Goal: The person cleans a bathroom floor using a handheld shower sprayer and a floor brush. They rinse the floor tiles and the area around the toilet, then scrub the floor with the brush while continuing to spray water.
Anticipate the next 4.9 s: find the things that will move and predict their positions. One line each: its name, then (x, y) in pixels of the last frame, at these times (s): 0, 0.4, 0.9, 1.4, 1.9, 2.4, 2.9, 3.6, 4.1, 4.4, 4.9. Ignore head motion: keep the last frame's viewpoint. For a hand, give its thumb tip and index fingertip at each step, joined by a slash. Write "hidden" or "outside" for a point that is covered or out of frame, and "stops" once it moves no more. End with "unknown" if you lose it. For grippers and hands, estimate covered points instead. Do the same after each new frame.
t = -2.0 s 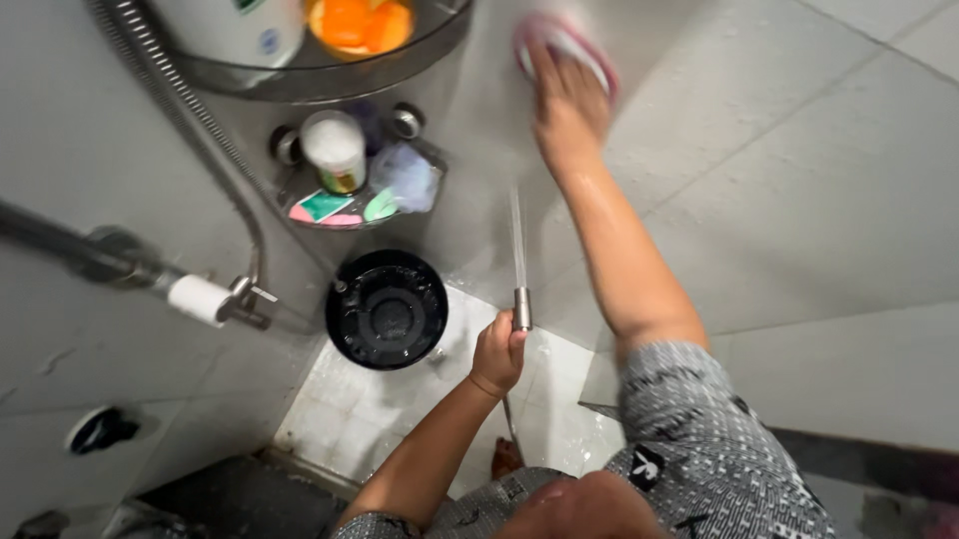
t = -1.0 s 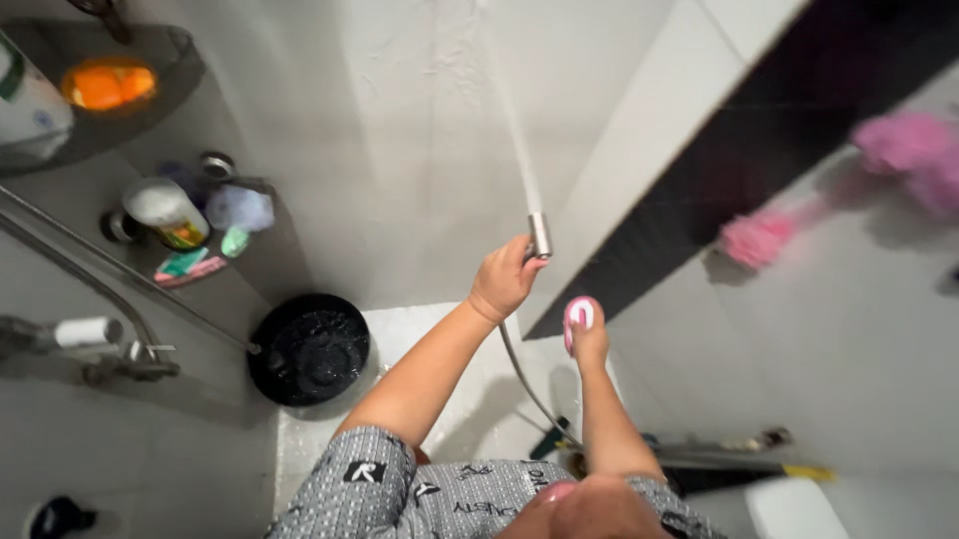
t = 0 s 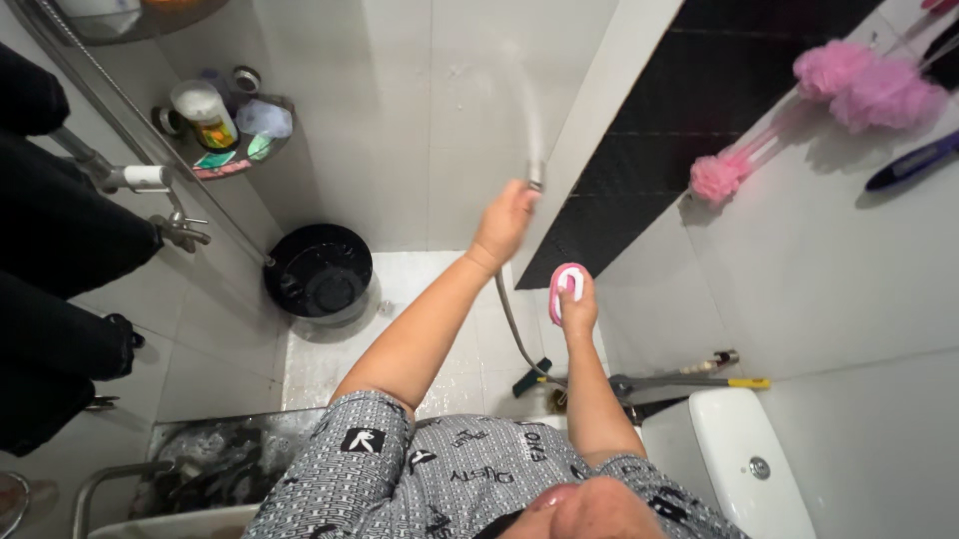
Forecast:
metal handheld sprayer with hose: (533, 183) (543, 229) (453, 231) (432, 229) (468, 259) (497, 268) (506, 259) (480, 274) (443, 261) (445, 240) (466, 210)
pink scrub brush with white handle: (569, 290) (552, 308) (549, 336) (539, 347) (544, 351) (535, 345) (534, 344) (543, 356) (521, 334) (493, 286) (468, 256)
left hand: (535, 191)/(531, 195) (544, 239)/(534, 234) (455, 238)/(455, 251) (431, 236)/(435, 250) (465, 267)/(465, 276) (488, 273)/(486, 284) (495, 270)/(503, 285) (473, 277)/(482, 293) (447, 271)/(445, 273) (448, 251)/(438, 245) (469, 226)/(460, 218)
right hand: (559, 286)/(579, 267) (544, 307)/(563, 286) (540, 337)/(560, 314) (529, 347)/(549, 324) (533, 353)/(555, 330) (524, 347)/(544, 323) (523, 348)/(543, 324) (533, 358)/(554, 334) (513, 336)/(529, 312) (485, 289)/(496, 264) (461, 246)/(461, 234)

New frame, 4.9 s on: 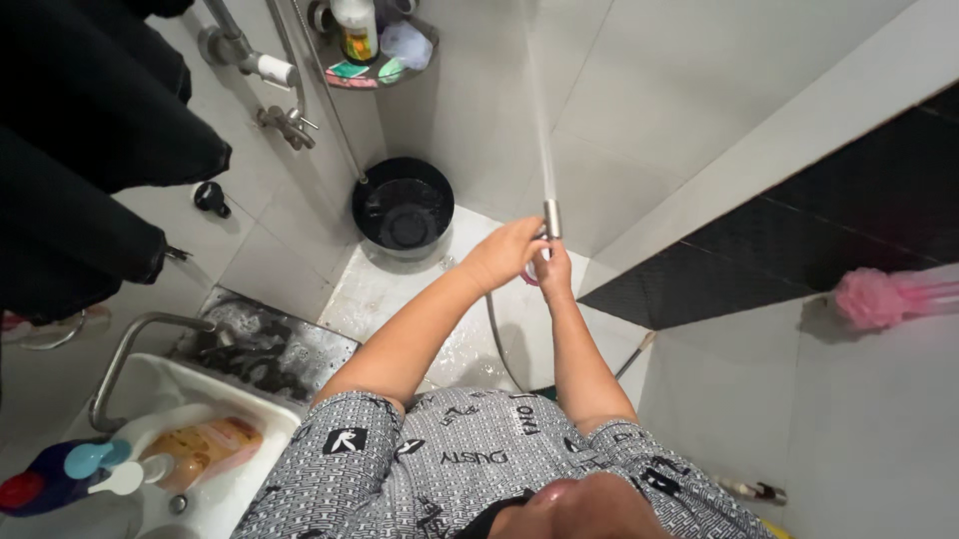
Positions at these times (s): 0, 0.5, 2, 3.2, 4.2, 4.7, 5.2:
metal handheld sprayer with hose: (548, 226) (573, 226) (518, 340) (749, 409) (613, 428) (535, 421) (439, 503)
pink scrub brush with white handle: (536, 262) (555, 238) (524, 335) (403, 477) outside outside outside
left hand: (544, 245)/(539, 231) (571, 244)/(568, 228) (498, 345)/(504, 322) (392, 482)/(384, 463) outside outside outside
right hand: (535, 249)/(540, 237) (558, 235)/(554, 221) (514, 357)/(502, 342) (781, 428)/(722, 398) (640, 436)/(588, 423) (556, 418)/(515, 434) (449, 529)/(430, 494)

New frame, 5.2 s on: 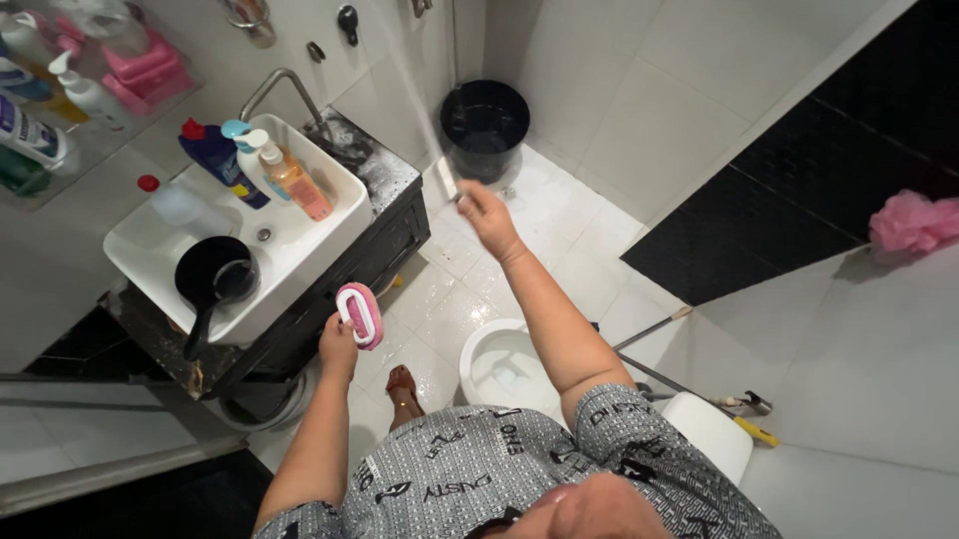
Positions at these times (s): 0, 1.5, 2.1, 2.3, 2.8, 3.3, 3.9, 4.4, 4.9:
metal handheld sprayer with hose: (454, 189) (451, 256) (474, 219) (488, 208) (479, 223) (462, 242) (488, 240) (457, 241) (452, 234)
pink scrub brush with white handle: (358, 316) (373, 322) (379, 324) (377, 319) (385, 314) (376, 325) (376, 317) (364, 295) (357, 282)
left hand: (350, 318)/(349, 311) (364, 325)/(361, 319) (371, 325)/(364, 318) (370, 322)/(367, 315) (377, 319)/(372, 312) (369, 329)/(365, 322) (368, 323)/(363, 316) (357, 299)/(354, 293) (349, 287)/(347, 280)
right hand: (456, 203)/(449, 190) (452, 269)/(454, 251) (477, 232)/(480, 214) (491, 219)/(495, 203) (488, 234)/(489, 216) (472, 244)/(460, 252) (501, 236)/(479, 252) (468, 234)/(453, 256) (466, 228)/(445, 246)

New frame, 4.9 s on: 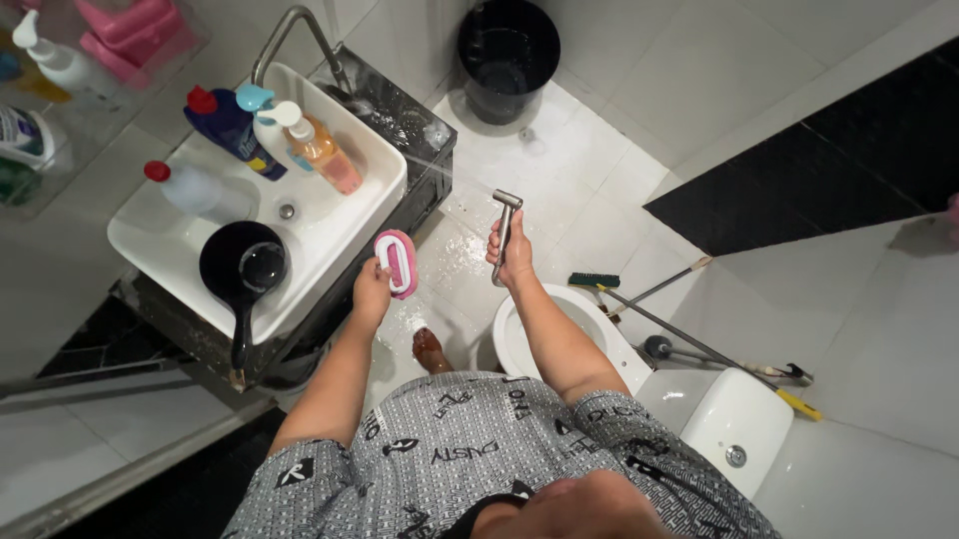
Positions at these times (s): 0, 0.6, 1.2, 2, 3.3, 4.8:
metal handheld sprayer with hose: (506, 216) (480, 195) (444, 194) (458, 217) (465, 234) (504, 205)
pink scrub brush with white handle: (396, 264) (398, 267) (401, 279) (421, 302) (432, 327) (408, 343)
left hand: (389, 270)/(385, 261) (388, 273)/(386, 264) (392, 285)/(389, 275) (414, 309)/(412, 300) (425, 333)/(422, 324) (401, 353)/(395, 344)
right hand: (523, 210)/(497, 229) (496, 192)/(471, 210) (462, 204)/(444, 216) (477, 232)/(452, 232) (478, 245)/(472, 243) (515, 212)/(504, 227)

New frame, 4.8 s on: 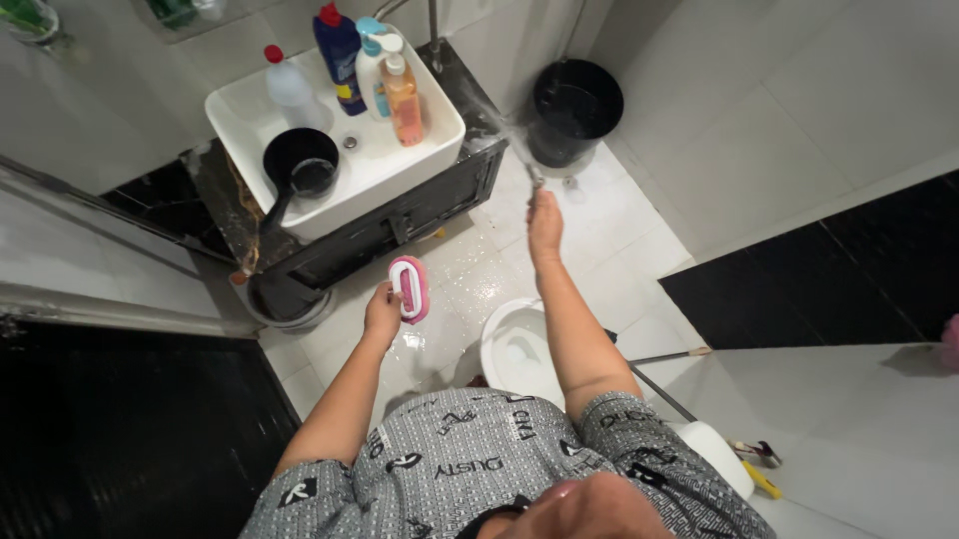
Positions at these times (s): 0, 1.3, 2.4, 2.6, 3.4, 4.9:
metal handheld sprayer with hose: (536, 183) (521, 251) (423, 269) (409, 277) (539, 182) (469, 227)
pink scrub brush with white handle: (408, 289) (364, 312) (349, 324) (348, 327) (393, 314) (375, 331)
left hand: (399, 295)/(396, 287) (356, 318)/(355, 311) (340, 329)/(338, 322) (340, 332)/(339, 325) (385, 320)/(384, 314) (368, 338)/(366, 333)
right hand: (543, 190)/(530, 204) (534, 252)/(510, 266) (436, 263)/(419, 283) (424, 271)/(409, 293) (556, 182)/(529, 196) (479, 223)/(466, 242)

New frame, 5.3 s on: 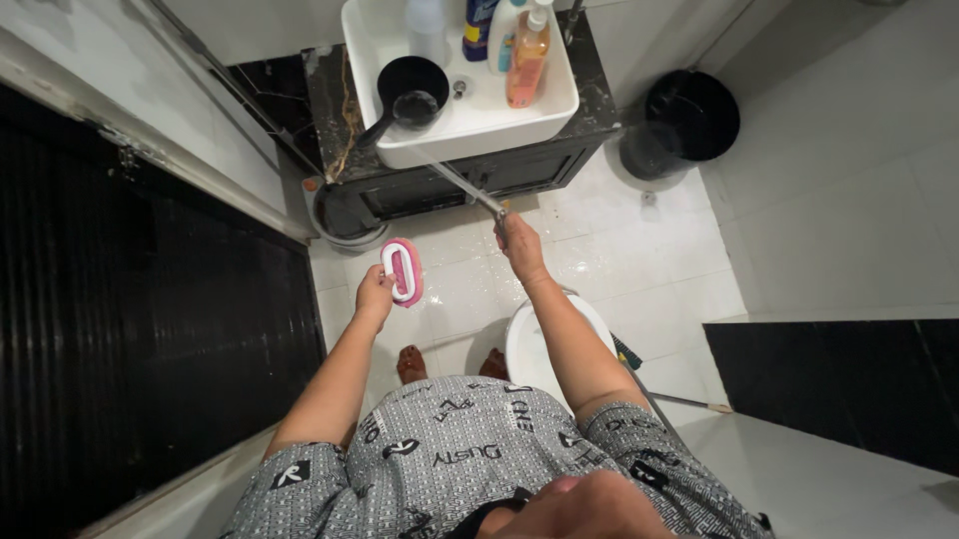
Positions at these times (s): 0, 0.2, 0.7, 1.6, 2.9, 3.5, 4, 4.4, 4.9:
metal handheld sprayer with hose: (499, 216) (473, 225) (426, 232) (508, 186) (516, 139) (452, 209) (458, 213) (477, 218) (497, 210)
pink scrub brush with white handle: (402, 273) (391, 272) (372, 265) (374, 267) (398, 284) (408, 290) (396, 296) (401, 287) (400, 289)
left hand: (393, 276)/(391, 270) (383, 275)/(383, 269) (364, 268)/(364, 262) (366, 268)/(365, 262) (391, 288)/(388, 282) (402, 294)/(398, 289) (390, 299)/(383, 293) stops
right hand: (510, 216)/(498, 233) (483, 225)/(479, 238) (432, 238)/(444, 235) (509, 192)/(509, 199) (516, 152)/(526, 152) (457, 221)/(464, 208) (463, 226)/(465, 212) (484, 231)/(483, 218) (514, 221)/(498, 213)

